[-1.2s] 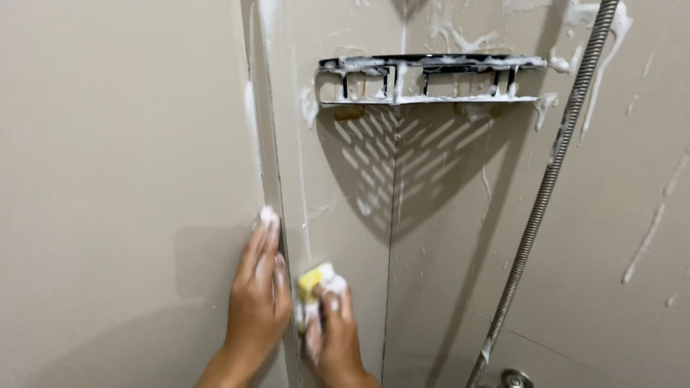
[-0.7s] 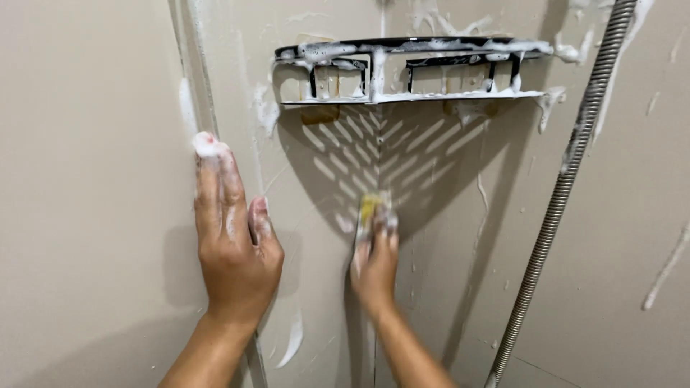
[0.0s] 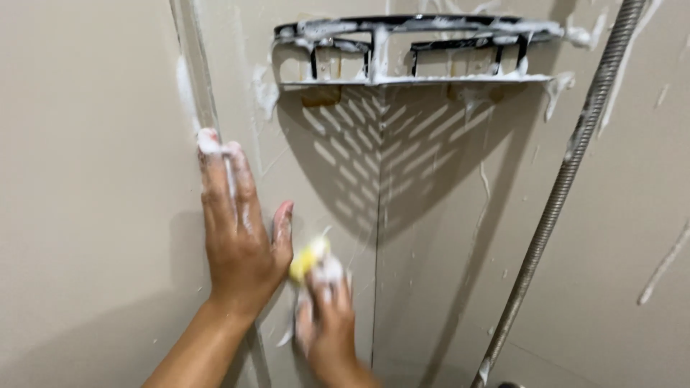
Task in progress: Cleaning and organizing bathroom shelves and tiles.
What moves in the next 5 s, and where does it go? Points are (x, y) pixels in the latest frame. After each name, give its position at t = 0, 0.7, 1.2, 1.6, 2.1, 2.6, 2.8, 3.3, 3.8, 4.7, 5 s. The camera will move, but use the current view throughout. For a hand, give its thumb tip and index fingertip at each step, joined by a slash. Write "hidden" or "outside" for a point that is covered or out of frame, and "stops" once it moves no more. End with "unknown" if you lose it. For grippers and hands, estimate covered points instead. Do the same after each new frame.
yellow soapy sponge: (312, 262) (373, 207) (390, 227) (397, 115) (504, 115) (449, 112) (417, 114) (519, 114) (476, 252) (392, 181) (387, 271)
left hand: (286, 203)/(235, 152) (306, 220)/(308, 185) (313, 241)/(317, 187) (314, 247)/(317, 187) (318, 249)/(317, 190) (315, 254)/(316, 188) (310, 253)/(312, 188) (323, 261)/(321, 195) (324, 281)/(330, 216) (299, 339)/(336, 283) (312, 333)/(340, 279)
right hand: (315, 292)/(318, 261) (368, 248)/(366, 217) (386, 266)/(380, 239) (401, 160)/(394, 143) (451, 169)/(483, 125) (428, 149)/(438, 113) (421, 146)/(428, 120) (527, 169)/(508, 140) (510, 286)/(494, 275) (413, 221)/(399, 209) (400, 305)/(392, 287)

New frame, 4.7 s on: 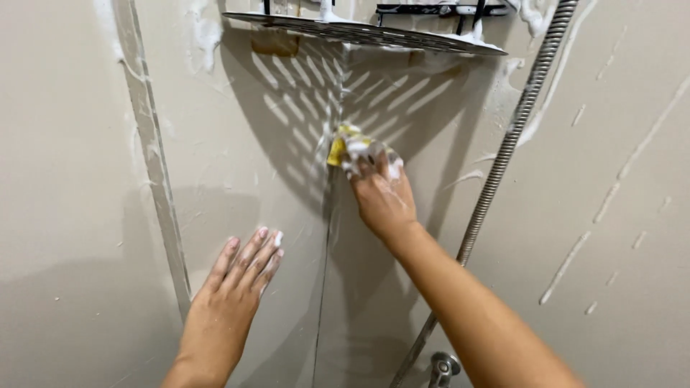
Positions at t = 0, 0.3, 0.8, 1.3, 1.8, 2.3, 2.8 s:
yellow soapy sponge: (348, 148) (338, 241) (341, 145) (331, 262) (272, 301) (84, 112) (204, 349)
left hand: (236, 299)/(280, 244) (252, 294)/(285, 241) (261, 294)/(292, 247) (260, 285)/(257, 234) (187, 285)/(181, 225) (24, 235)/(46, 175) (129, 332)/(161, 289)
right hand: (365, 190)/(353, 178) (347, 273)/(341, 257) (355, 185)/(345, 174) (333, 294)/(332, 277) (263, 321)/(268, 307) (67, 151)/(62, 130) (186, 372)/(191, 358)

